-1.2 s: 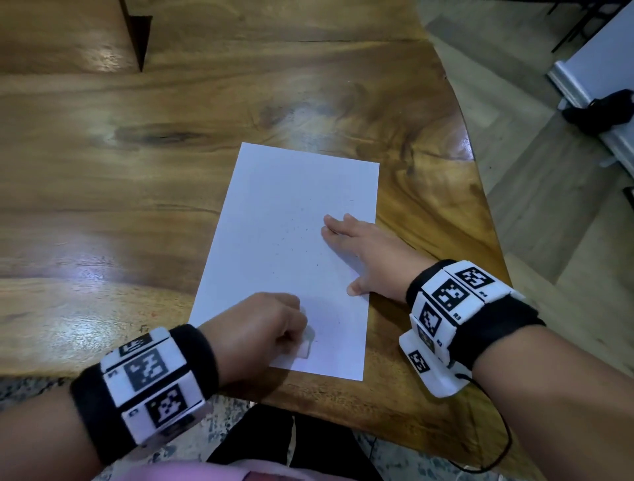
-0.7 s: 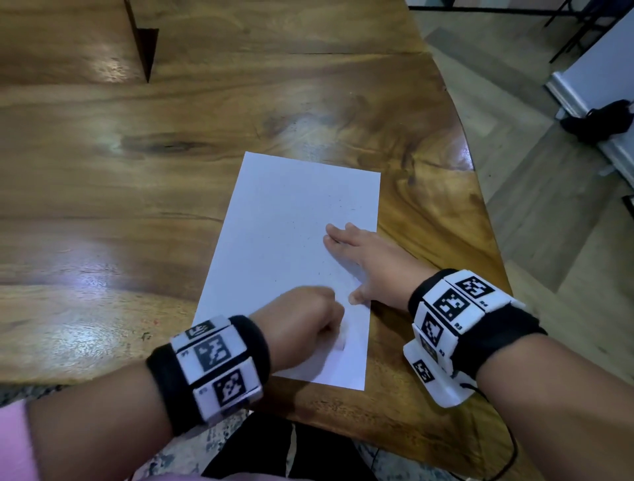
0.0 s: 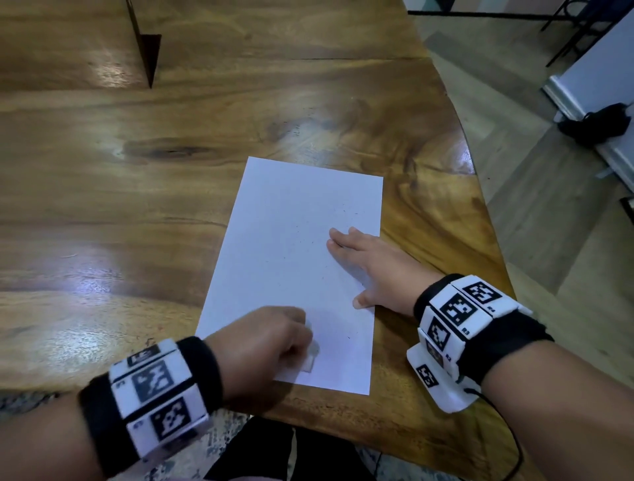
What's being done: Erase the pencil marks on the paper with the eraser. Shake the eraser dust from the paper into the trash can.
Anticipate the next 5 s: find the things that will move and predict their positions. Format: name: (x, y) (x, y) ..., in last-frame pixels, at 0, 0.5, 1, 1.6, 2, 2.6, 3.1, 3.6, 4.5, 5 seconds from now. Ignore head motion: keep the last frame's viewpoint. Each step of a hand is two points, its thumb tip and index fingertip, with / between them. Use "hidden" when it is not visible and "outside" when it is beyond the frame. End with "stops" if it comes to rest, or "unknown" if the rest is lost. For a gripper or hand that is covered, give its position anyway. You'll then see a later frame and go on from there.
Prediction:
white eraser: (309, 357) (304, 314) (224, 192) (221, 190) (221, 190) (221, 190) (221, 190) (221, 190) (221, 190) hidden
white sheet of paper: (299, 266) (299, 266) (299, 266) (299, 266) (299, 266) (301, 271) (310, 256) (295, 274) outside outside
left hand: (296, 361)/(289, 366) (287, 315)/(283, 319) (224, 180)/(224, 187) (235, 278)/(220, 263) (237, 279)/(222, 258) (236, 280)/(220, 247) (221, 293)/(216, 269) (194, 287)/(191, 288) outside unknown
right hand: (351, 299)/(326, 233) (350, 299)/(325, 234) (346, 299)/(322, 236) (344, 208)/(366, 165) (346, 212)/(364, 177) (346, 208)/(356, 191) (381, 208)/(373, 187) (378, 221)/(363, 198) (99, 401)/(66, 383) (100, 459)/(82, 438)

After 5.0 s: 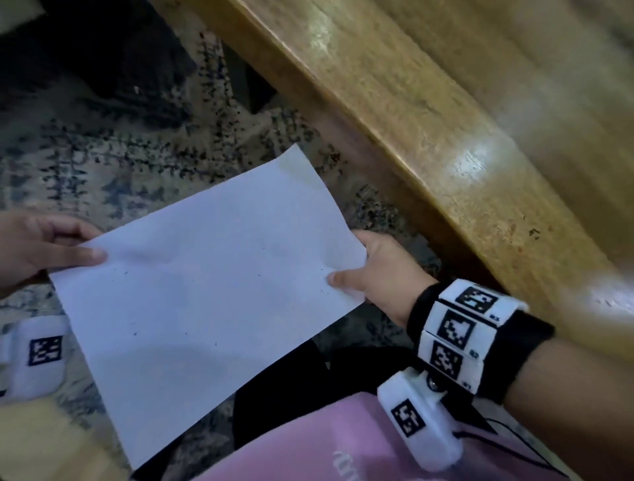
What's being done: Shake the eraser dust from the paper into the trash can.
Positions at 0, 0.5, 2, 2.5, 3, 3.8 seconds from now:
white sheet of paper: (213, 295) (217, 292) (254, 261) (252, 258) (251, 255) (248, 260)
right hand: (322, 277)/(316, 244) (294, 267)/(295, 253) unknown

